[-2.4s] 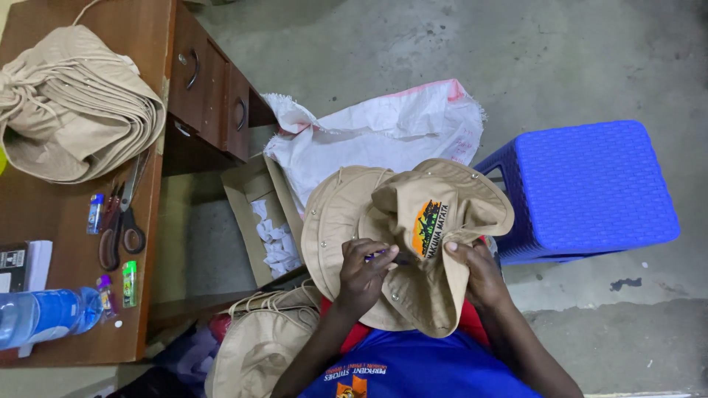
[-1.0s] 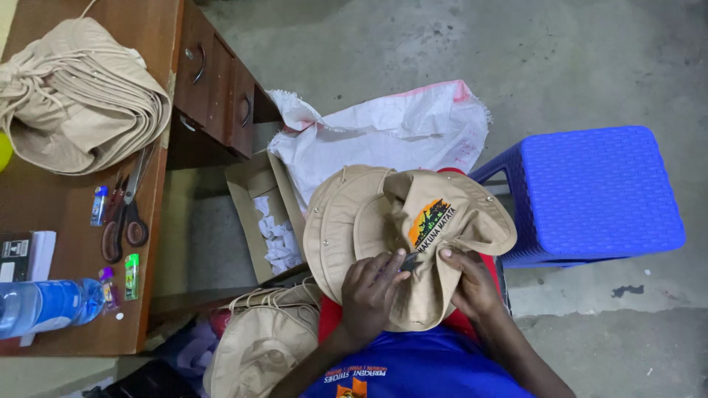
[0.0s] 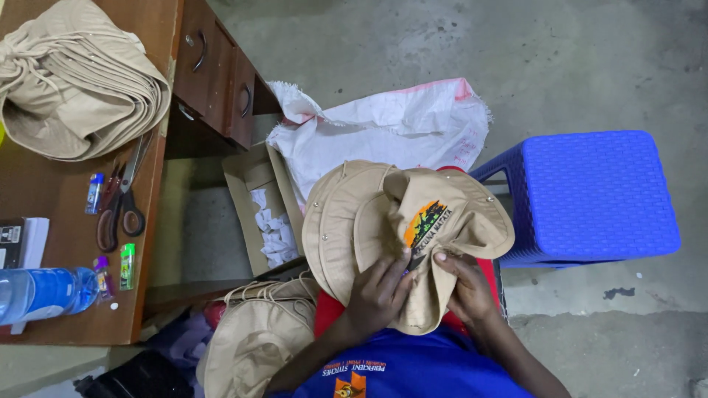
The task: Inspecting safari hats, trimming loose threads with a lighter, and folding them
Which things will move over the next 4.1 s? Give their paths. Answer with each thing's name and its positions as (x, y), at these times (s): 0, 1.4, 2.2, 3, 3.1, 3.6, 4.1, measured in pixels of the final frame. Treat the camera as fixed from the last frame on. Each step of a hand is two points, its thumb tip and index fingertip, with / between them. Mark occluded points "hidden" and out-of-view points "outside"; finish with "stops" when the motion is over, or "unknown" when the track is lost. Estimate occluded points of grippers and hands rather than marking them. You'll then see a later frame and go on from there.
left hand: (413, 272)/(404, 249) (408, 274)/(409, 254) (405, 267)/(410, 252) (390, 259)/(400, 248) (388, 260)/(401, 248) (404, 274)/(405, 254) (406, 271)/(407, 250)
right hand: (436, 258)/(430, 255) (436, 274)/(435, 243) (430, 271)/(426, 243) (434, 275)/(427, 247) (433, 273)/(425, 246) (440, 266)/(435, 236) (438, 267)/(432, 240)

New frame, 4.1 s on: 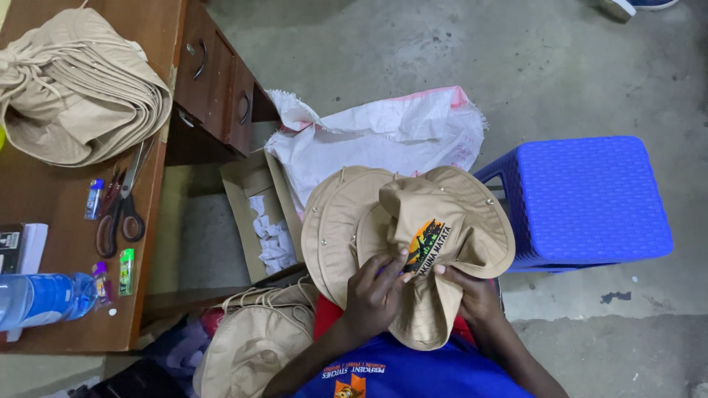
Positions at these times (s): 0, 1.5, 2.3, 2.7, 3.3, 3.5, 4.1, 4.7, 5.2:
right hand: (436, 270)/(430, 244) (433, 273)/(420, 252) (435, 268)/(438, 238) (435, 268)/(425, 240) (430, 271)/(424, 238) (428, 271)/(424, 236) (421, 271)/(428, 231) (420, 266)/(425, 234) (420, 262)/(428, 229)

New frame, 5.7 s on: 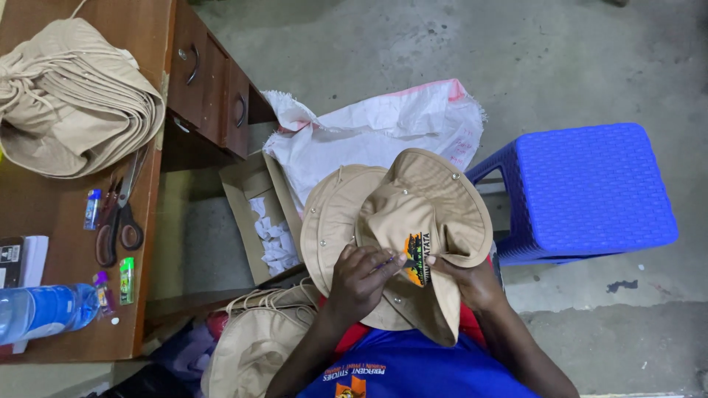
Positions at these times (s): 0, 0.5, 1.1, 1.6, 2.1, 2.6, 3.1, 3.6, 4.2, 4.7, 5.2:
small purple thread snips: (392, 262) (384, 260) (387, 261) (387, 261) (388, 261) (391, 261) (385, 258) (390, 257) (397, 265) (383, 256) (377, 269)
left hand: (393, 267)/(405, 260) (385, 267)/(395, 258) (391, 270)/(399, 255) (389, 269)/(400, 254) (386, 268)/(400, 254) (393, 268)/(401, 252) (389, 265)/(398, 256) (387, 264)/(398, 253) (398, 272)/(404, 252) (387, 266)/(386, 243) (378, 301)/(400, 284)
right hand: (417, 262)/(425, 234) (417, 264)/(426, 233) (414, 264)/(425, 230) (414, 263)/(426, 230) (415, 261)/(425, 229) (415, 262)/(426, 231) (412, 263)/(424, 233) (414, 268)/(422, 235) (444, 279)/(438, 233) (438, 275)/(433, 228) (426, 274)/(421, 243)

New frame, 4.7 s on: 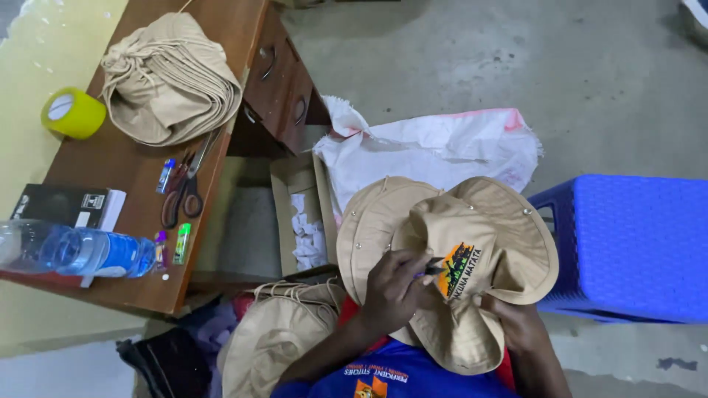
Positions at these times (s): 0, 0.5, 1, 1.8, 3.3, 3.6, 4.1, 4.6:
small purple thread snips: (424, 269) (417, 280) (366, 249) (431, 273) (430, 271) (432, 274) (432, 271) (430, 268)
left hand: (426, 279)/(430, 256) (412, 312)/(438, 299) (381, 243)/(383, 220) (438, 283)/(446, 256) (436, 285)/(446, 265) stops
right hand: (475, 300)/(476, 252) (459, 299)/(459, 267) (465, 287)/(471, 253) (469, 272)/(478, 240) (462, 274)/(467, 248) stops

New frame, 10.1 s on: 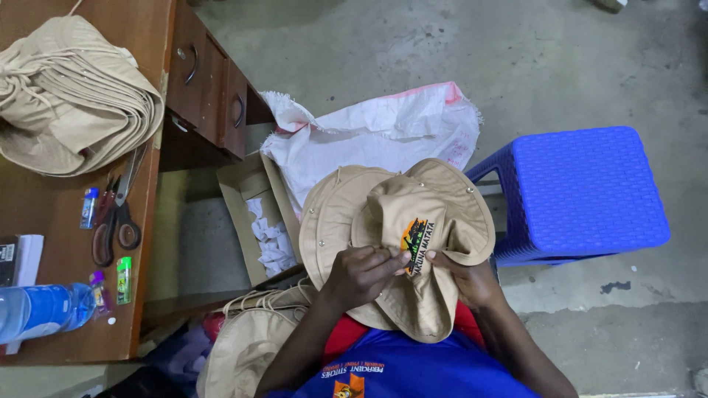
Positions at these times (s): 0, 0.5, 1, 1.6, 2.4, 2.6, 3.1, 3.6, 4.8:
right hand: (417, 249)/(418, 230) (416, 263)/(419, 240) (408, 270)/(413, 243) (412, 270)/(411, 250) (412, 267)/(410, 250) (411, 268)/(409, 248) (417, 266)/(414, 248) (417, 265)/(413, 252) (419, 278)/(414, 262)

